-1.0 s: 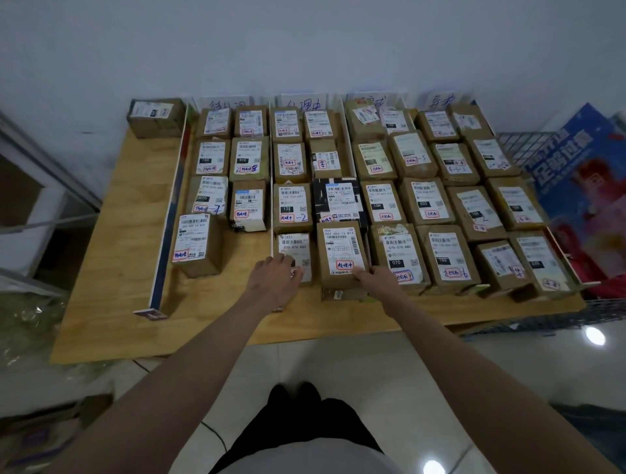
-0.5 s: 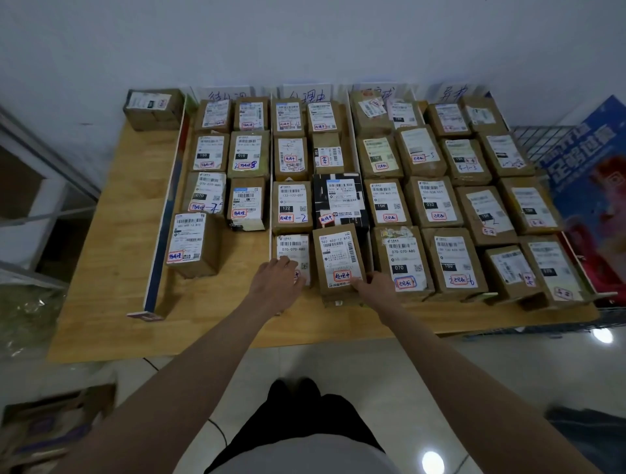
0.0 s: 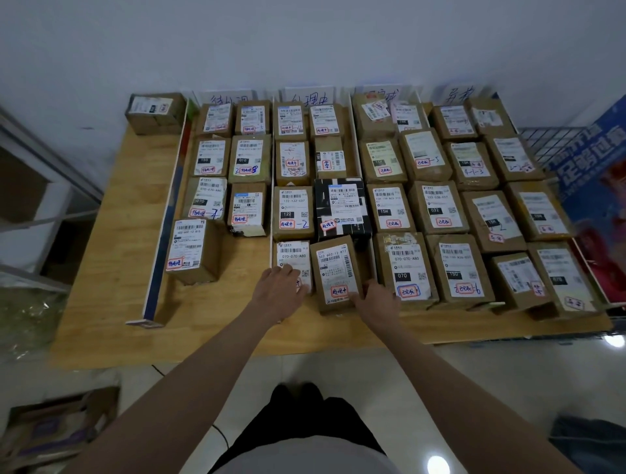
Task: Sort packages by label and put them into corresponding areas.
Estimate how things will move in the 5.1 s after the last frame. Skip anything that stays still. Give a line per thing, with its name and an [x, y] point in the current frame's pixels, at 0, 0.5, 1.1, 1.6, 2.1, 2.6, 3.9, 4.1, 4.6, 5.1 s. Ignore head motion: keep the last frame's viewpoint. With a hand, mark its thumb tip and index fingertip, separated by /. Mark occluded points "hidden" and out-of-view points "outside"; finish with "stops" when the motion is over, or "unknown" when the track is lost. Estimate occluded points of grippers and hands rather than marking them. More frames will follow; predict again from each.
brown cardboard parcel with 060 label: [155, 111] [155, 111] [155, 111] [155, 111] [155, 111] [155, 111] [141, 117] [140, 119] [141, 132] [115, 121]
left hand: [306, 282]/[297, 273] [327, 296]/[310, 267] [308, 259]/[298, 241] [200, 216]/[192, 211] [112, 197]/[105, 188] [75, 154]/[74, 148] [125, 112]/[125, 111] [123, 114]/[115, 114] [137, 130]/[131, 143] [108, 119]/[100, 133]
right hand: [349, 292]/[362, 291] [343, 306]/[363, 274] [348, 252]/[357, 237] [272, 209]/[278, 191] [184, 186]/[195, 170] [142, 153]/[157, 151] [147, 126]/[143, 118] [150, 124]/[148, 114] [154, 131]/[150, 124] [154, 123]/[160, 114]

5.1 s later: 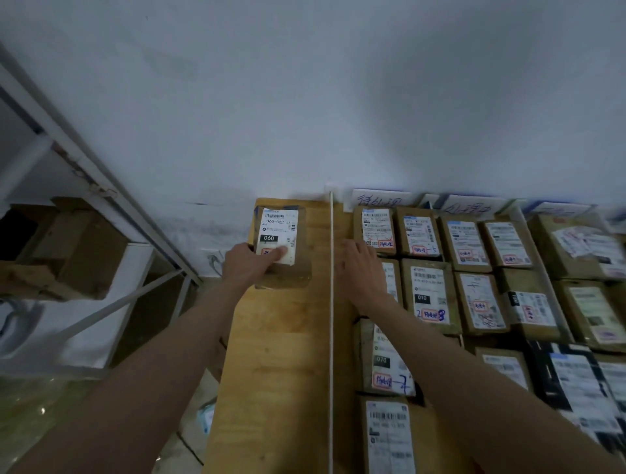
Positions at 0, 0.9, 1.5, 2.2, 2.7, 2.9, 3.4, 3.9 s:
brown cardboard parcel with 060 label: [282, 240] [369, 354] outside outside outside outside outside [455, 464]
left hand: [285, 247]/[267, 259] [390, 389]/[357, 396] outside outside outside outside outside outside/[410, 448]
right hand: [342, 259]/[345, 242] [482, 390]/[483, 353] [613, 470]/[606, 425] outside/[610, 450] outside outside/[620, 446] outside/[614, 454] outside

